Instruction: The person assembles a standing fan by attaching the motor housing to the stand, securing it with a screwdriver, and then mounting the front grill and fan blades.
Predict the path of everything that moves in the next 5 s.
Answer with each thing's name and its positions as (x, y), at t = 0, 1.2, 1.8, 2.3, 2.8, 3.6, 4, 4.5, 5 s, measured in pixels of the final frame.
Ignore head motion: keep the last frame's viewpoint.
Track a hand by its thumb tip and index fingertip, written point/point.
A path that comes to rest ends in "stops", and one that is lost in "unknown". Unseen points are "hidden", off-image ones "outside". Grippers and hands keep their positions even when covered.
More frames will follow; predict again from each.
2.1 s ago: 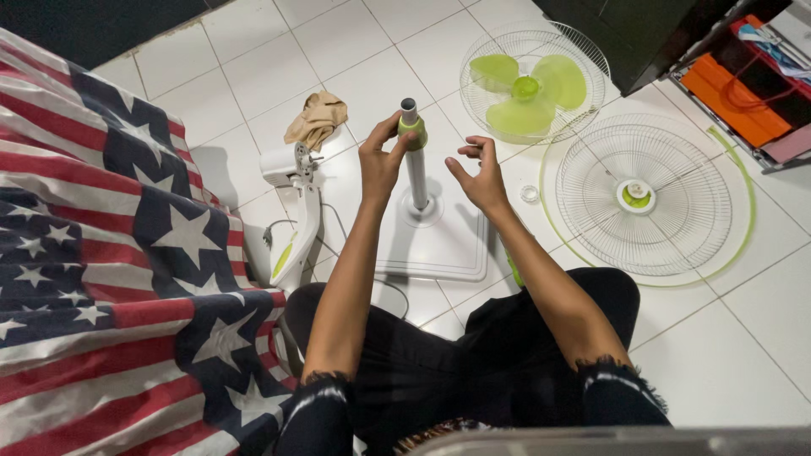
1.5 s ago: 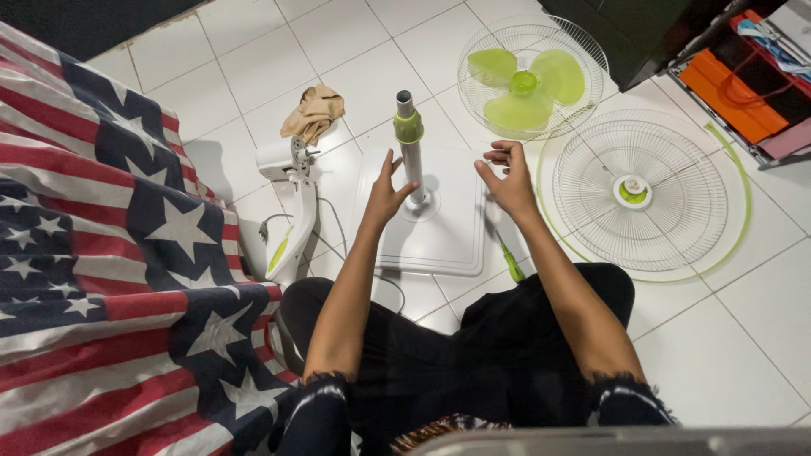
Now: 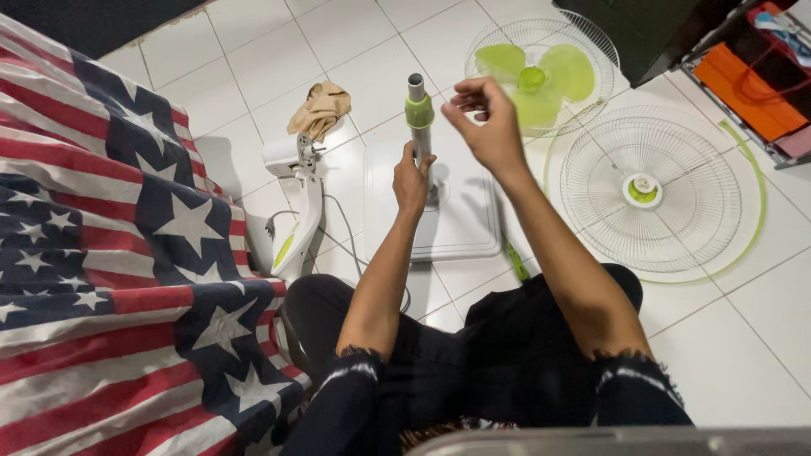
white fan motor housing with neck and cord: (308, 195) (308, 195) (308, 191) (307, 187) (310, 178) (325, 146) (337, 162) (343, 169) (332, 185)
left hand: (434, 155)/(419, 146) (288, 236)/(272, 228) (325, 233)/(286, 213) (323, 228)/(292, 208) (323, 215)/(306, 209) (331, 165)/(328, 154) (349, 203)/(348, 182) (364, 243)/(356, 206) (274, 94)/(177, 30)
right hand: (446, 102)/(458, 88) (446, 222)/(453, 206) (434, 215)/(439, 197) (468, 213)/(473, 198) (462, 218)/(466, 206) (390, 228)/(403, 207) (347, 181)/(349, 181) (343, 221)/(348, 185) (357, 241)/(365, 196)

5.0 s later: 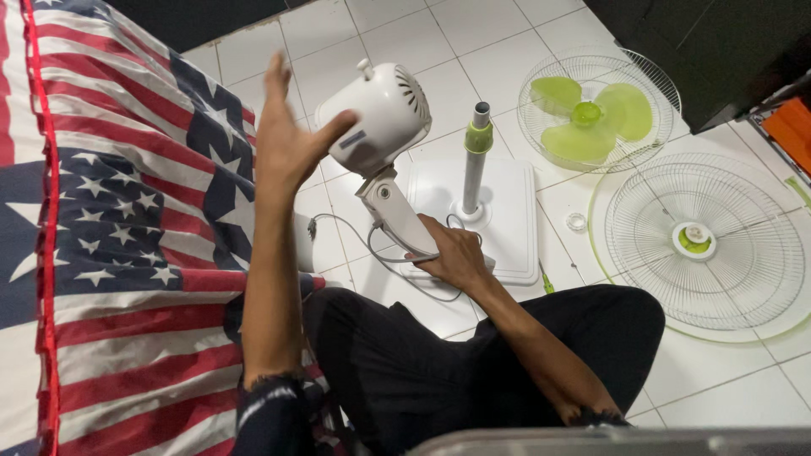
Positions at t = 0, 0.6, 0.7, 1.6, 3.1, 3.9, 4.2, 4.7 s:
white fan motor housing with neck and cord: (390, 205) (404, 221) (415, 222) (433, 222) (436, 212) (435, 210) (436, 212) (441, 215)
left hand: (356, 121)/(279, 59) (394, 122)/(389, 88) (392, 115)/(392, 89) (415, 91)/(392, 113) (444, 232)/(452, 207) (438, 219)/(448, 205) (444, 216)/(448, 202) (448, 221)/(453, 207)
right hand: (405, 260)/(417, 218) (426, 293)/(422, 241) (437, 293)/(424, 242) (476, 275)/(441, 251) (431, 291)/(451, 243) (477, 122)/(475, 118) (479, 111)/(484, 116) (479, 126)/(482, 105)

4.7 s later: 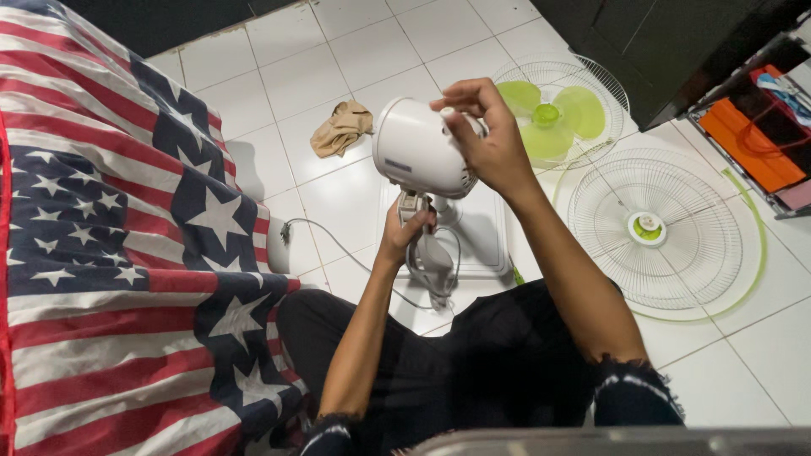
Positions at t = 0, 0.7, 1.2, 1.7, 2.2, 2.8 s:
white fan motor housing with neck and cord: (414, 206) (418, 215) (420, 218) (416, 214) (421, 210) (416, 105)
left hand: (422, 214)/(427, 202) (402, 224)/(430, 208) (403, 225)/(431, 210) (427, 224)/(423, 196) (439, 210)/(425, 198) (428, 81)/(417, 63)
right hand: (446, 116)/(449, 97) (418, 187)/(430, 139) (442, 135)/(448, 130) (437, 176)/(434, 114) (453, 153)/(463, 90) (468, 179)/(464, 137)

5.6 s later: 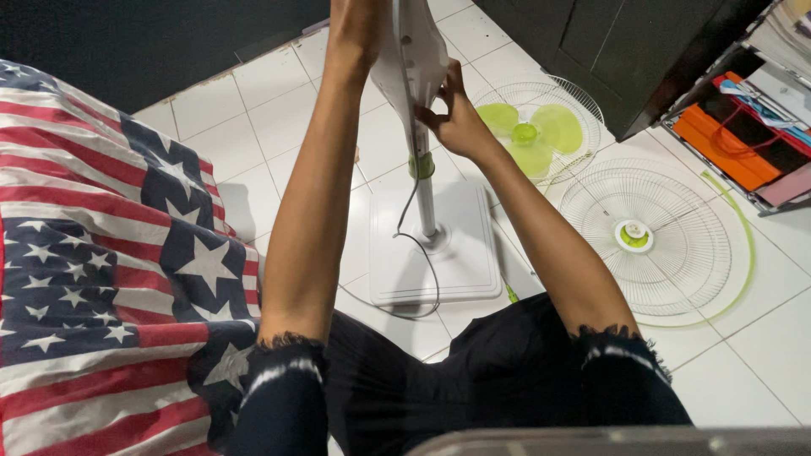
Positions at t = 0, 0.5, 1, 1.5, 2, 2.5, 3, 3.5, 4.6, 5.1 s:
white fan motor housing with neck and cord: (412, 44) (413, 50) (418, 56) (414, 57) (413, 64) (415, 76) (415, 97) (406, 88) (426, 71) (426, 76)
small dark screw: hidden hidden hidden hidden hidden (534, 272) (534, 272) (534, 272) hidden (492, 226)
right hand: (416, 112)/(434, 58) (424, 118)/(442, 62) (430, 120)/(456, 63) (433, 122)/(456, 71) (438, 130)/(470, 75) (515, 213)/(527, 190) (572, 236)/(571, 227) (542, 266)/(540, 254) (535, 288)/(533, 292) (492, 230)/(492, 226)

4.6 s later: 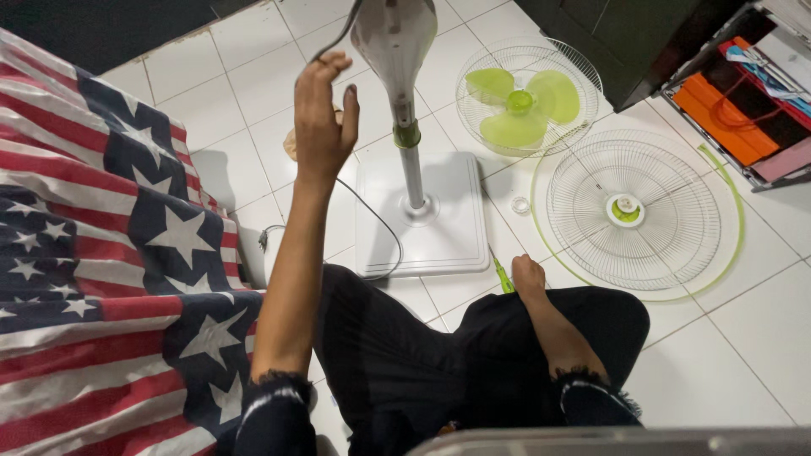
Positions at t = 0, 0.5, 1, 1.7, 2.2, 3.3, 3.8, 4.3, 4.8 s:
white fan motor housing with neck and cord: (393, 32) (396, 38) (400, 33) stops
green-handled screwdriver: (501, 272) hidden hidden hidden hidden hidden (498, 264) (502, 235) (419, 181)
small dark screw: hidden (474, 200) (411, 135) (407, 123) (408, 122) (410, 123) hidden hidden hidden
left hand: (352, 87)/(346, 62) (380, 70)/(357, 27) (342, 89)/(361, 81) (385, 112)/(381, 86) (406, 127)/(389, 82) stops
right hand: (520, 262)/(518, 266) (475, 205)/(475, 200) (414, 143)/(417, 137) (412, 129)/(417, 122) (412, 124)/(417, 123) (425, 130)/(423, 125) (499, 277)/(519, 265) (501, 242)/(506, 241) (424, 193)/(436, 168)

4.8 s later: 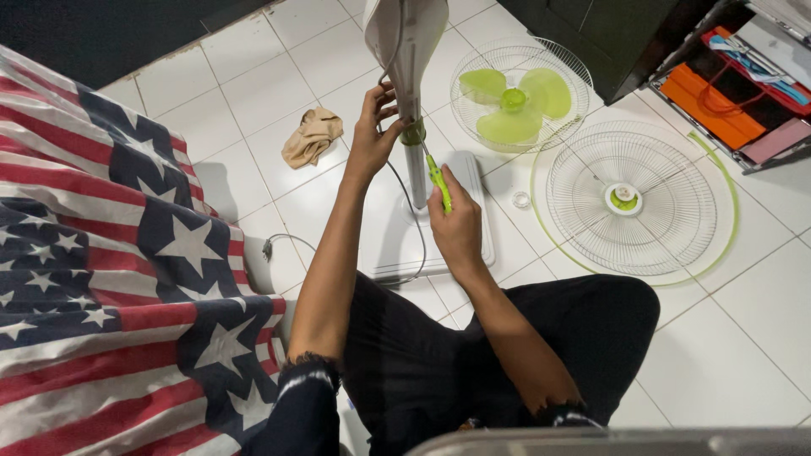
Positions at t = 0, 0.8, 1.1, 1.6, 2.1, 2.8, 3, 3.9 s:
green-handled screwdriver: (435, 174) (430, 168) (425, 164) stops
right hand: (435, 188)/(445, 163) (430, 181)/(438, 157) (422, 179)/(436, 156) (418, 171)/(431, 162) (434, 161)/(428, 169) (429, 164)/(417, 171) (421, 170)/(431, 167) (419, 175)/(431, 180)

